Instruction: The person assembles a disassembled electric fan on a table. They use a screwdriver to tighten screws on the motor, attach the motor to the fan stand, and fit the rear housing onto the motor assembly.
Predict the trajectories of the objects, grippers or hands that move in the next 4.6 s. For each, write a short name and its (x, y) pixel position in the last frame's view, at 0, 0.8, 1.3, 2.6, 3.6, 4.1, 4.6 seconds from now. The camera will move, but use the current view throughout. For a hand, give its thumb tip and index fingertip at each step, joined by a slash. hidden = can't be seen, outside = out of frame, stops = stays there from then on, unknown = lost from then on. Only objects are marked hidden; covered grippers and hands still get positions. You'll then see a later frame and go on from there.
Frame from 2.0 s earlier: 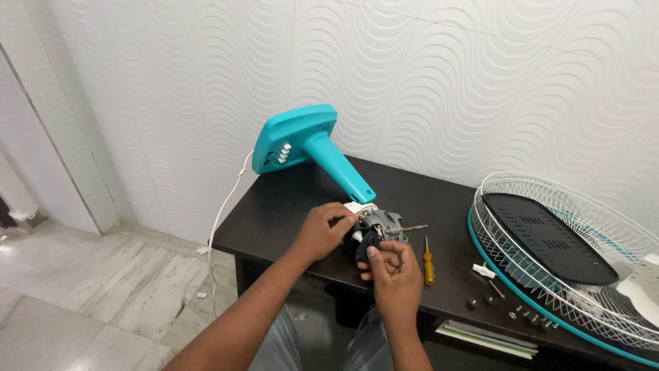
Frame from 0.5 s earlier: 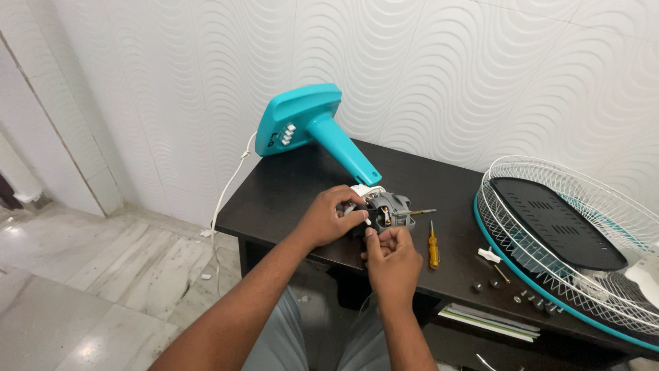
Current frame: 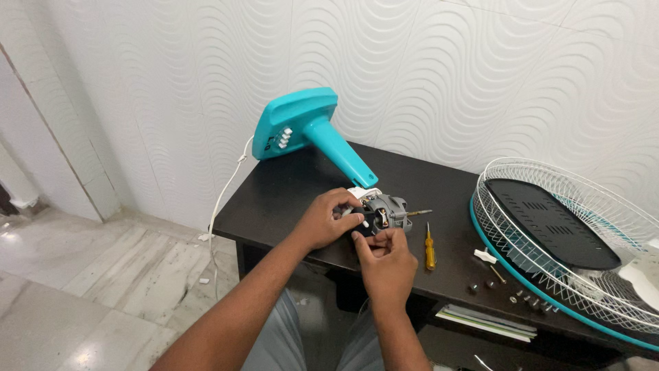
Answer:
left hand: (360, 219)/(358, 211) (353, 224)/(358, 209) (357, 227)/(361, 205) (356, 233)/(361, 205) stops
right hand: (358, 236)/(373, 242) (353, 234)/(372, 254) (358, 233)/(379, 256) (360, 239)/(374, 260) (469, 288)/(477, 286) (504, 313)/(514, 311) (548, 326)/(558, 321)

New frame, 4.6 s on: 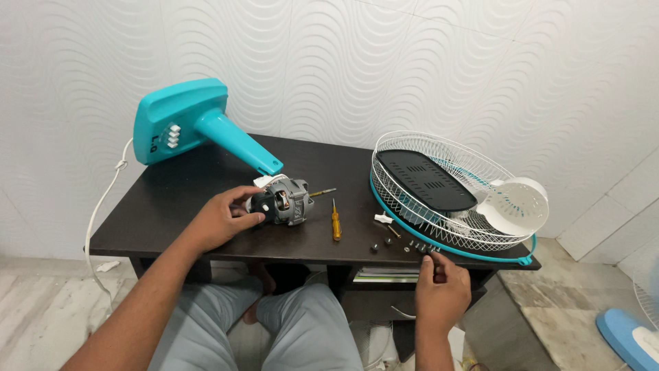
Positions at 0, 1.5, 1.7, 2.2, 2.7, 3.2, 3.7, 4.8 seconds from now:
grey fan motor: (286, 202) (286, 200) (286, 200) (286, 200) (286, 200) (276, 192) (272, 193) (269, 193)
small metal screw: hidden (438, 247) (438, 247) (439, 247) (400, 240) (268, 197) stops
right hand: (428, 260)/(434, 254) (438, 252)/(441, 244) (437, 250)/(438, 241) (441, 250)/(446, 250) (402, 243)/(405, 240) (271, 200)/(274, 193) (272, 200)/(271, 191) (269, 204)/(271, 197)

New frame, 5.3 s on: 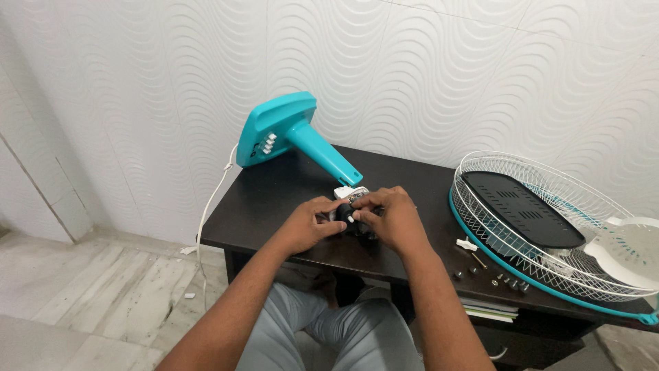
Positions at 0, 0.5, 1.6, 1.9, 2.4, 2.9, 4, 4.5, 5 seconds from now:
grey fan motor: (356, 206) (353, 209) (358, 208) (357, 208) (356, 208) (364, 217) (369, 210) stops
yellow screwdriver: (419, 245) (419, 245) (419, 245) (419, 245) (419, 245) (413, 239) (385, 240) (385, 243) (381, 239)
left hand: (344, 228)/(349, 202) (342, 230)/(347, 204) (344, 231)/(344, 209) (344, 231)/(345, 209) (342, 232)/(342, 210) (340, 235)/(340, 212) (348, 231)/(359, 206) stops
right hand: (356, 218)/(356, 205) (358, 218)/(354, 206) (353, 220)/(359, 213) (353, 219)/(359, 212) (352, 220)/(358, 213) (405, 243)/(415, 230) (378, 239)/(384, 229) stops

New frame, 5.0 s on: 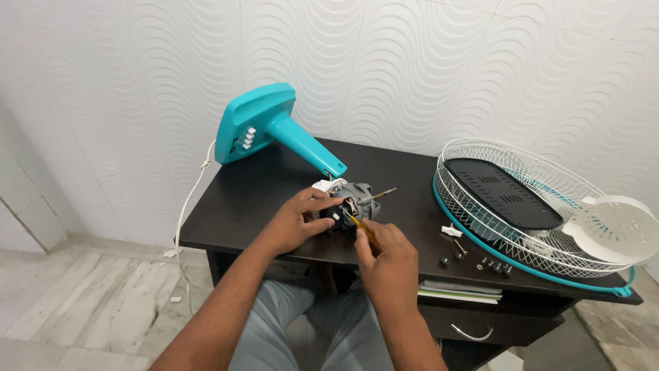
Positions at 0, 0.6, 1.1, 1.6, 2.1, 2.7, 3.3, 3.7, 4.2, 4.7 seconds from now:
yellow screwdriver: (366, 232) (358, 225) (362, 228) (358, 223) (363, 227) (363, 221) (359, 219) (362, 227) (356, 219) (351, 217)
right hand: (360, 231)/(364, 219) (360, 223)/(363, 221) (359, 230)/(364, 221) (372, 211)/(370, 223) (359, 228)/(370, 223) (360, 223)/(374, 219) (358, 221)/(369, 225) (360, 224)/(372, 225) (353, 225)/(361, 217) (356, 213)/(365, 225)

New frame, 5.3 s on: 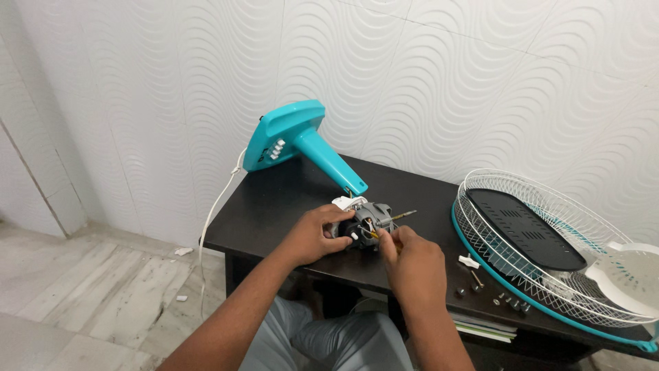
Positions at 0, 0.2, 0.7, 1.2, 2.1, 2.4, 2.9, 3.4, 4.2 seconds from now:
right hand: (380, 232)/(391, 243) (374, 246)/(388, 239) (375, 241)/(382, 240) (376, 244)/(379, 232) (380, 237)/(376, 242) (375, 239)/(381, 231) (376, 232)/(376, 240) (373, 239)/(377, 231) (371, 245)/(376, 236)

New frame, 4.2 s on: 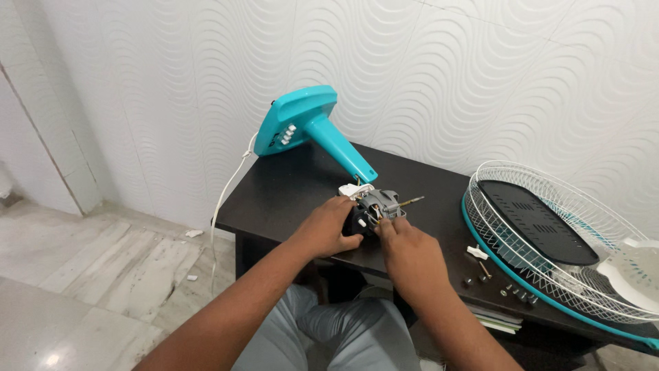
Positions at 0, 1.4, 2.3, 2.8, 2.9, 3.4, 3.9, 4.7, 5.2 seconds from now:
yellow screwdriver: (379, 221) hidden (378, 227) (378, 225) (377, 224) (376, 222) (374, 226) (533, 361) (569, 314)
right hand: (379, 235)/(385, 227) (379, 228)/(382, 226) (384, 225)/(375, 233) (382, 240)/(379, 221) (380, 235)/(379, 225) (378, 222)/(379, 230) (377, 230)/(372, 229) (523, 350)/(521, 344) (555, 307)/(558, 294)

